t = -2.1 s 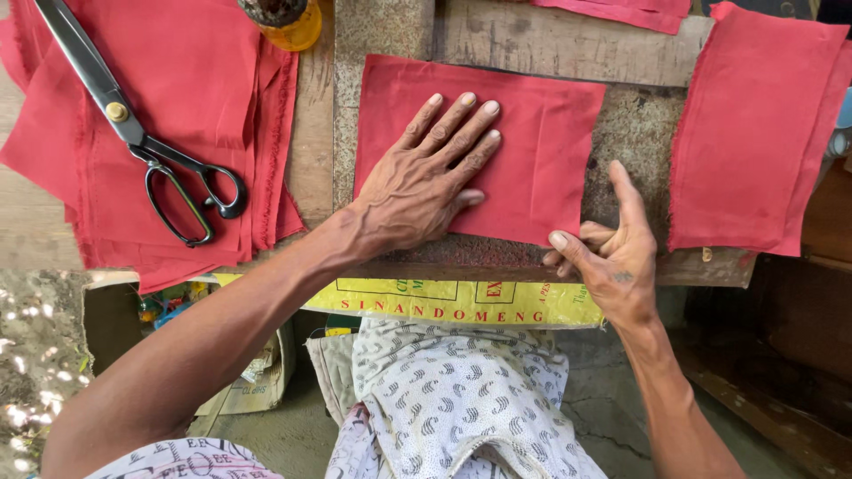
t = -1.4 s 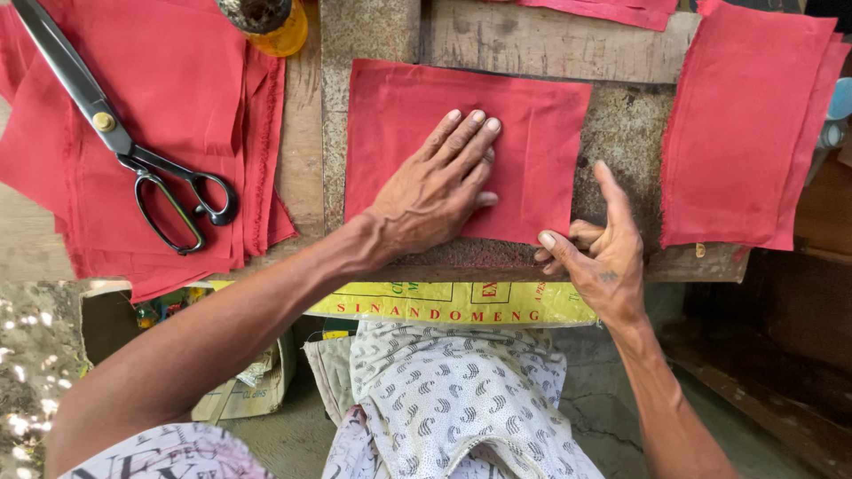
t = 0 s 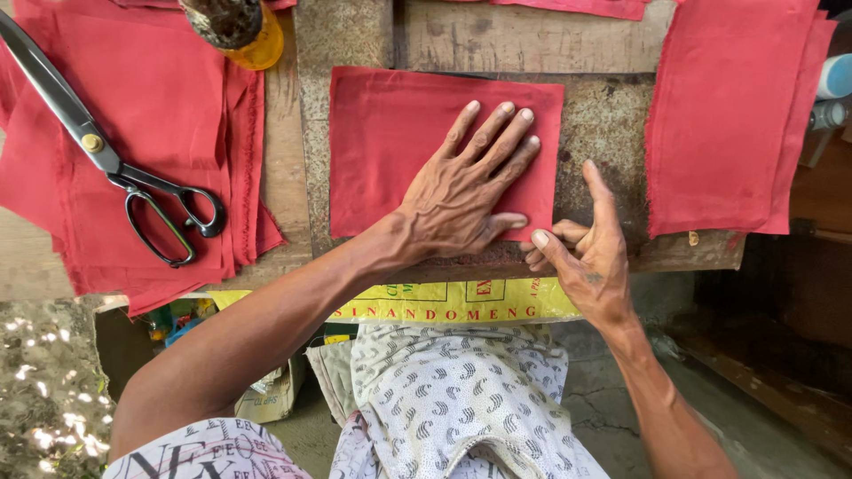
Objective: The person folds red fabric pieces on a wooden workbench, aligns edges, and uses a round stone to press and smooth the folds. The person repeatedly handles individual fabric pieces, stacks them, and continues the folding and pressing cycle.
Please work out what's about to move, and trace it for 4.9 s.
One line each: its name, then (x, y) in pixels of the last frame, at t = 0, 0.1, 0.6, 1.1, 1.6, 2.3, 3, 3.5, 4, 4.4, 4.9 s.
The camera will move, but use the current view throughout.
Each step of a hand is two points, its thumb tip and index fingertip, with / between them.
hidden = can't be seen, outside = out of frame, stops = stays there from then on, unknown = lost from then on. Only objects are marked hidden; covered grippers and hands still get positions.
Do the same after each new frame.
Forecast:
amber glass bottle with crusted top: (238, 28) (238, 28) (238, 28) (238, 28) (238, 28) (241, 10) (540, 255) (572, 231) (567, 177) (503, 221) (422, 229)
left hand: (528, 224)/(533, 136) (529, 237)/(537, 138) (512, 239)/(552, 118) (543, 237)/(558, 118) (535, 235)/(548, 103) (294, 22)/outside (528, 246)/(562, 199) (570, 219)/(597, 160) (554, 225)/(591, 158) (501, 230)/(516, 180) (433, 245)/(435, 184)
right hand: (541, 232)/(592, 165) (539, 234)/(594, 166) (540, 233)/(596, 164) (541, 232)/(594, 160) (531, 214)/(600, 103) (546, 240)/(570, 125) (559, 228)/(572, 118) (617, 173)/(590, 95) (601, 169)/(586, 86) (551, 219)/(577, 92) (551, 214)/(568, 91)

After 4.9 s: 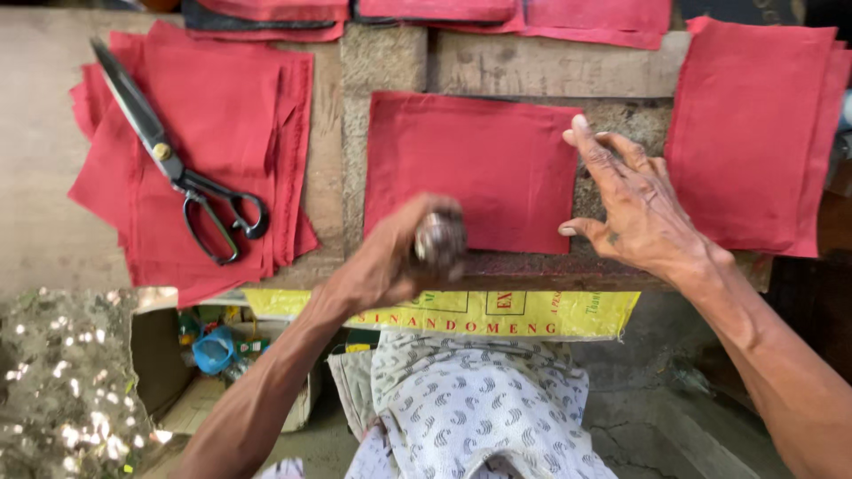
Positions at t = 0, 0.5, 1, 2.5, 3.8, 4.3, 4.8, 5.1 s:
amber glass bottle with crusted top: (439, 241) (390, 246) (377, 185) (375, 101) (410, 116) (395, 106) (353, 141) (456, 110)
red rectangular fabric piece: (470, 173) (470, 173) (478, 174) (474, 184) (473, 197) stops
left hand: (449, 257)/(453, 200) (414, 255)/(407, 197) (417, 206)/(391, 147) (418, 133)/(382, 64) (440, 166)/(443, 94) (445, 150)/(442, 70) (382, 184)/(371, 116) (473, 158)/(485, 81)
right hand: (564, 233)/(582, 118) (573, 224)/(586, 107) (427, 185)/(426, 125) (459, 186)/(478, 122) (463, 209)/(506, 133) (464, 212)/(505, 136) (467, 214)/(508, 140) (477, 206)/(530, 133)

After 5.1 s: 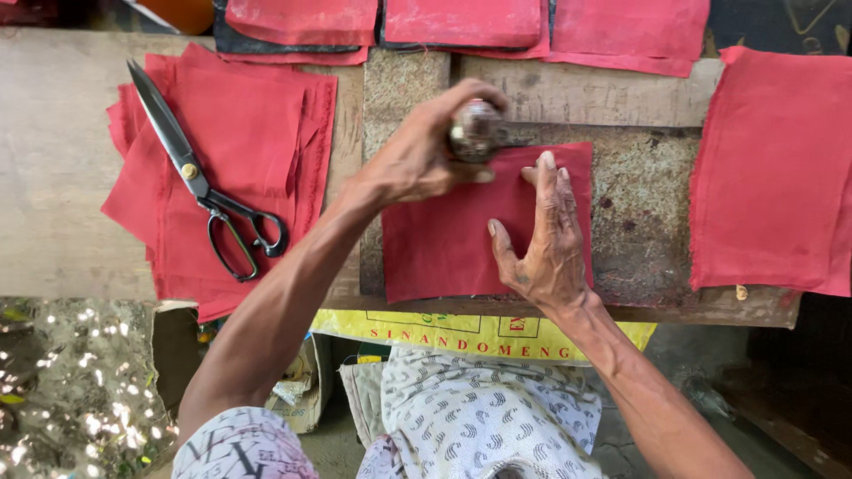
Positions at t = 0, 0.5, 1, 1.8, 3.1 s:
amber glass bottle with crusted top: (475, 132) (529, 128) (524, 143) (601, 189) (594, 217)
left hand: (491, 179)/(505, 104) (533, 186)/(562, 112) (545, 185)/(587, 115) (598, 228)/(648, 183) (566, 240)/(623, 207)
right hand: (493, 225)/(550, 155) (513, 231)/(579, 176) (507, 235)/(562, 193) (469, 264)/(470, 229) (471, 269)/(464, 212)

